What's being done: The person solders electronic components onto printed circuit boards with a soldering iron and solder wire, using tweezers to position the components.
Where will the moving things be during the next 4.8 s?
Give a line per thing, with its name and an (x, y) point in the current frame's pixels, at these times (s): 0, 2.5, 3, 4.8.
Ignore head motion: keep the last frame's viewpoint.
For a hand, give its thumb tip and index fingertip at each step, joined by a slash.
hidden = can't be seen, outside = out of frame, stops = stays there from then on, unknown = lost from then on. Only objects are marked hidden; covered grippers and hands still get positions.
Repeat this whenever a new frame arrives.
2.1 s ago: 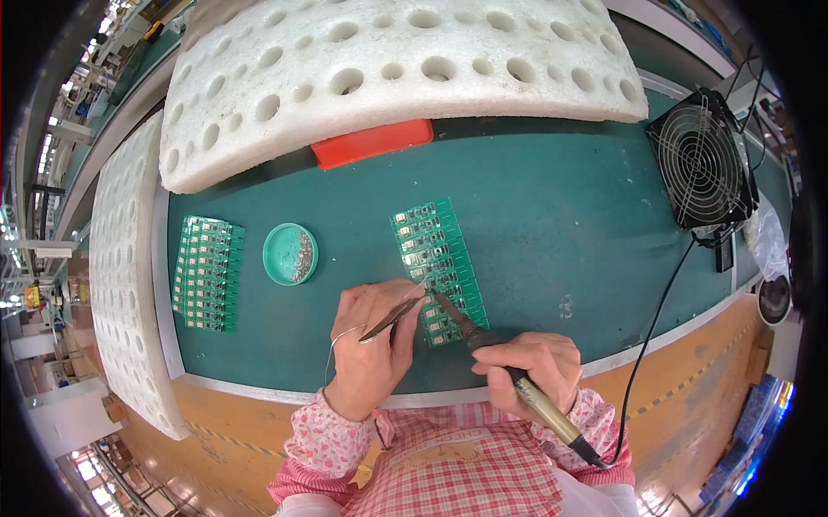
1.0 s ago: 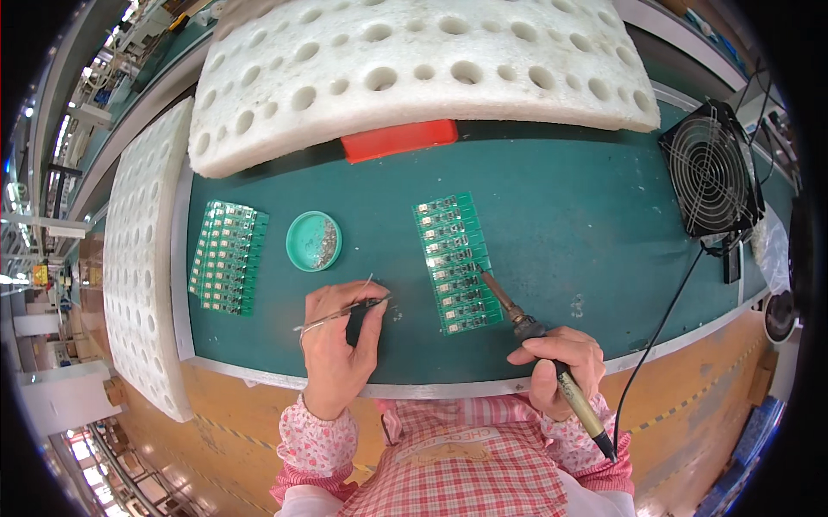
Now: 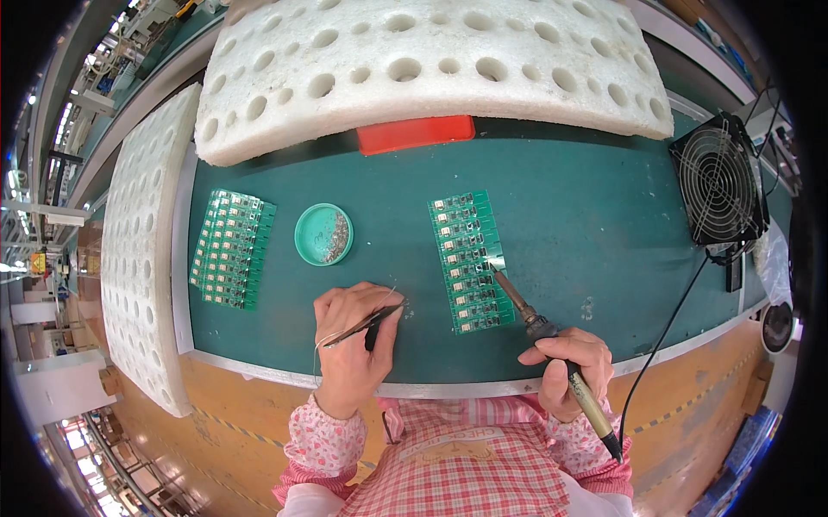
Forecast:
soldering iron: (561, 361) (572, 364) (570, 363) (528, 376)
dark metal tweezers: (364, 324) (413, 317) stops
thin solder wire: (321, 341) (364, 327) stops
left hand: (391, 311)/(394, 302) (440, 306)/(445, 292) stops
right hand: (537, 360)/(546, 342) (558, 375)/(555, 351) (557, 380)/(556, 352) (502, 362)/(507, 351)

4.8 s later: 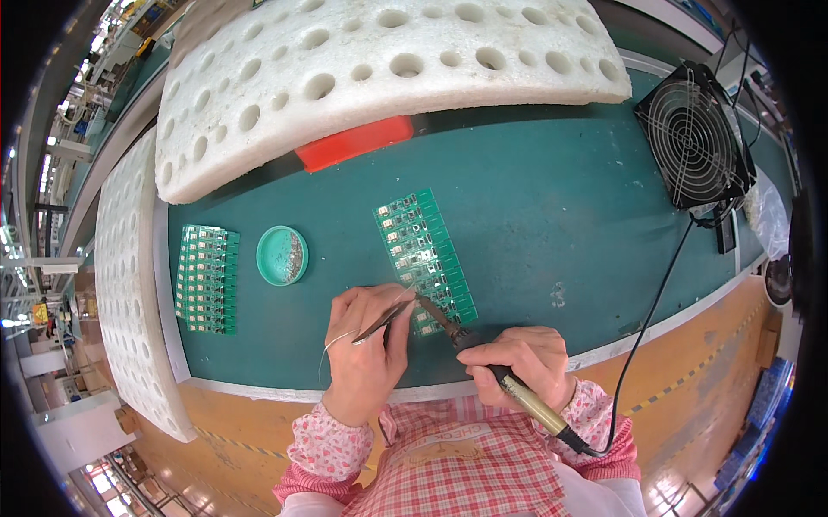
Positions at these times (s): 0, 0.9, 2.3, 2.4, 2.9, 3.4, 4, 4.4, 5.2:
soldering iron: (498, 372) (518, 368) (534, 361) stops
dark metal tweezers: (382, 322) (366, 321) (333, 341) (334, 341) (338, 341) (336, 344) (334, 345) (338, 347) (379, 339)
thin solder wire: (333, 340) (328, 339) (300, 363) (300, 363) (302, 364) (302, 366) (301, 366) (304, 367) (338, 353)
left hand: (403, 309)/(408, 294) (396, 312)/(400, 296) (358, 327)/(357, 315) (360, 325)/(359, 315) (361, 325)/(360, 315) (361, 328)/(358, 316) (360, 327)/(359, 317) (370, 326)/(369, 316) (406, 320)/(408, 309)
right hand: (472, 360)/(470, 350) (486, 361)/(489, 349) (507, 362)/(510, 345) (506, 363)/(511, 345) (515, 365)/(511, 343) (506, 363)/(509, 346) (517, 367)/(512, 344) (506, 362)/(509, 346) (509, 363)/(506, 346)

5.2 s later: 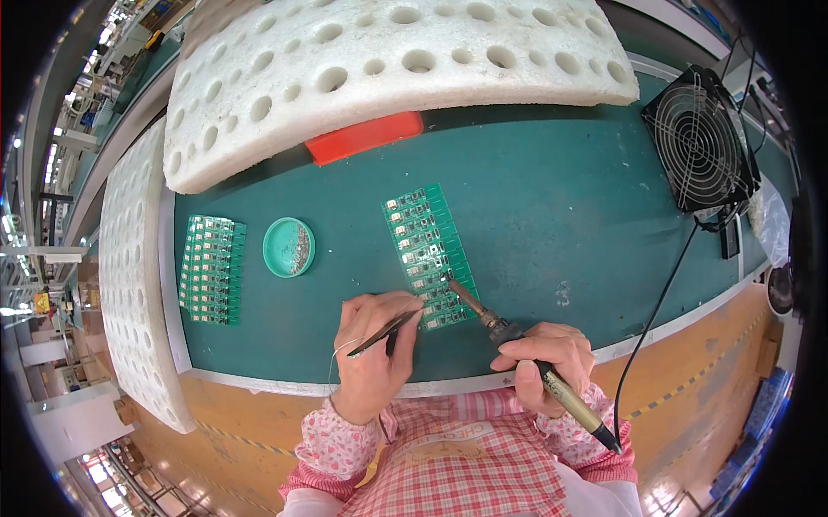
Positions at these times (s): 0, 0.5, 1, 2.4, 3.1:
soldering iron: (536, 363) (541, 364) (535, 371) (509, 379) (480, 328)
right hand: (513, 359)/(510, 342) (528, 370)/(523, 350) (516, 386)/(511, 363) (482, 371)/(484, 360) (480, 349)/(459, 315)

